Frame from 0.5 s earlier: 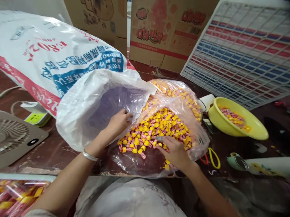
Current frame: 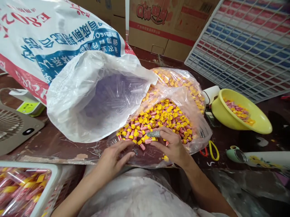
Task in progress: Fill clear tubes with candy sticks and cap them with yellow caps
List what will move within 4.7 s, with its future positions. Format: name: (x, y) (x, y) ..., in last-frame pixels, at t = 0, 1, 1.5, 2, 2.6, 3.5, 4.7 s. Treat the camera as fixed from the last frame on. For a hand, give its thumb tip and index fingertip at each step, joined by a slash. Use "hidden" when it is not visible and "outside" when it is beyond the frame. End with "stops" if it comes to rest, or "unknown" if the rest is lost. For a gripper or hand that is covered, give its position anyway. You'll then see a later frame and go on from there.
clear candy tube with yellow cap: hidden (118, 111) (105, 135) (122, 151) (121, 117) (124, 141) hidden
clear candy tube with yellow cap: hidden hidden (119, 128) (135, 144) (134, 143) (134, 141) hidden
left hand: (134, 152)/(137, 145) (113, 111)/(118, 112) (120, 130)/(118, 124) (138, 145)/(140, 145) (119, 123)/(122, 123) (135, 149)/(135, 150) (74, 152)/(86, 144)
right hand: (151, 142)/(154, 140) (154, 136)/(152, 136) (149, 132)/(153, 127) (130, 159)/(138, 134) (151, 141)/(150, 131) (130, 160)/(134, 140) (144, 140)/(146, 141)

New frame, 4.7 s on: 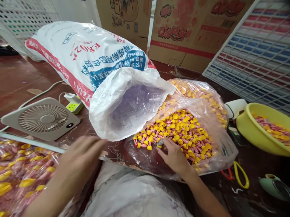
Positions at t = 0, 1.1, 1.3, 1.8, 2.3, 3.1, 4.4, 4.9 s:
clear candy tube with yellow cap: hidden (153, 142) (145, 122) (137, 116) (136, 138) (145, 145) (139, 148) hidden
clear candy tube with yellow cap: hidden hidden hidden hidden (149, 139) (151, 145) (146, 145) hidden
left hand: (103, 146)/(111, 141) (160, 146)/(159, 145) (146, 126)/(148, 122) (143, 120)/(142, 118) (150, 140)/(147, 135) (158, 154)/(157, 150) (155, 152)/(151, 152) unknown
right hand: (159, 147)/(161, 148) (142, 156)/(151, 138) (160, 145)/(168, 129) (176, 148)/(170, 147) (168, 147)/(170, 148) (146, 165)/(153, 139) (142, 163)/(150, 144) (160, 143)/(159, 140)

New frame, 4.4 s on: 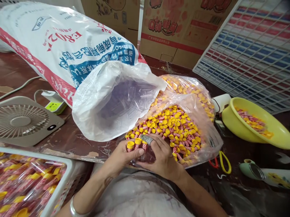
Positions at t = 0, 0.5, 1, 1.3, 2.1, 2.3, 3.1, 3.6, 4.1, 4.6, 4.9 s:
clear candy tube with yellow cap: hidden hidden hidden hidden (143, 144) (144, 141) (114, 120) (121, 137) (139, 151) (137, 145) (132, 136)
clear candy tube with yellow cap: hidden hidden hidden hidden hidden hidden hidden (136, 137) (140, 139) (144, 142) (138, 133)
right hand: (134, 162)/(142, 142) (153, 139)/(152, 137) (152, 137)/(152, 136) (155, 137)/(158, 140) (146, 143)/(145, 139) (135, 154)/(142, 136) (145, 139)/(144, 136) (154, 134)/(156, 132) (154, 136)/(154, 129) (137, 158)/(143, 139) (142, 154)/(148, 131)

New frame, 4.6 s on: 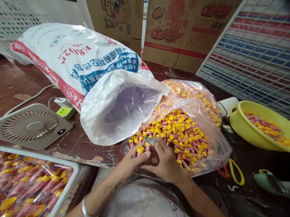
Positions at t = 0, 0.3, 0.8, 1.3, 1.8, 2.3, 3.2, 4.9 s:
clear candy tube with yellow cap: (140, 151) (135, 141) (118, 123) (132, 147) (116, 151) (115, 158) (125, 159) hidden
clear candy tube with yellow cap: (148, 147) (141, 138) (141, 141) (141, 145) (124, 145) (122, 153) (133, 156) hidden
left hand: (153, 152)/(152, 152) (141, 143)/(143, 140) (115, 121)/(118, 124) (148, 153)/(147, 151) (133, 151)/(131, 151) (128, 157)/(126, 158) (140, 162)/(129, 165) unknown
right hand: (140, 163)/(147, 145) (146, 160)/(152, 136) (165, 141)/(165, 140) (161, 138)/(163, 137) (154, 148)/(157, 149) (190, 138)/(190, 139) (164, 145)/(165, 151) (156, 146)/(157, 148)

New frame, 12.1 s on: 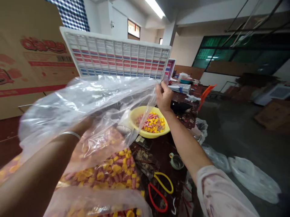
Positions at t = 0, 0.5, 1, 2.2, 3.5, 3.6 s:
empty clear plastic bag: (91, 105) (95, 116) (111, 111) (111, 116) stops
right hand: (157, 85)/(156, 93) (131, 111)/(127, 111) (101, 105)/(105, 102) (115, 166)/(118, 162) outside outside

